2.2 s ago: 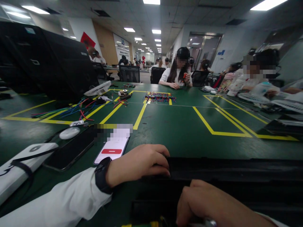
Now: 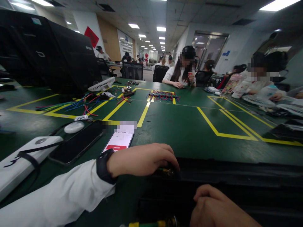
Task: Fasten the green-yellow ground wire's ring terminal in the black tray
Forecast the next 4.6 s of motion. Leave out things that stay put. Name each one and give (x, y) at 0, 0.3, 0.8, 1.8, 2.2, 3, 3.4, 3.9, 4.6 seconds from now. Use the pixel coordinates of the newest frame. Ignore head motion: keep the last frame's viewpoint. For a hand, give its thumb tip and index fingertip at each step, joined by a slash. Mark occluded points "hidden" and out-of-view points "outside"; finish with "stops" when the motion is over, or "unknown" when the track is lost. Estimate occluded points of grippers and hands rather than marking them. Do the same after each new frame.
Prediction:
green-yellow ground wire with ring terminals: (148, 224) (148, 224) (148, 225) (148, 226) (160, 224) (159, 226) outside outside outside
small metal wrench: (186, 224) (187, 226) outside (186, 226) (192, 222) hidden hidden hidden outside
left hand: (169, 168)/(180, 174) (168, 169)/(177, 177) (168, 169)/(174, 177) (168, 170)/(176, 178) (169, 171)/(176, 177) (171, 173)/(177, 178) (170, 173)/(173, 179) (173, 178)/(169, 172) (169, 173)/(171, 178)
right hand: (176, 222)/outside (169, 221)/outside outside outside outside outside outside outside outside

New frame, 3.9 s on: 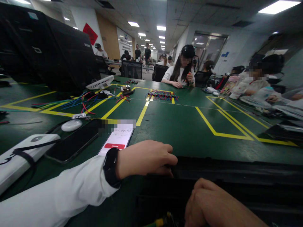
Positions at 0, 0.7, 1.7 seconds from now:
green-yellow ground wire with ring terminals: (151, 225) (148, 226) (145, 226)
small metal wrench: hidden (194, 224) (188, 226)
left hand: (170, 176)/(166, 171) (167, 172)/(169, 176) unknown

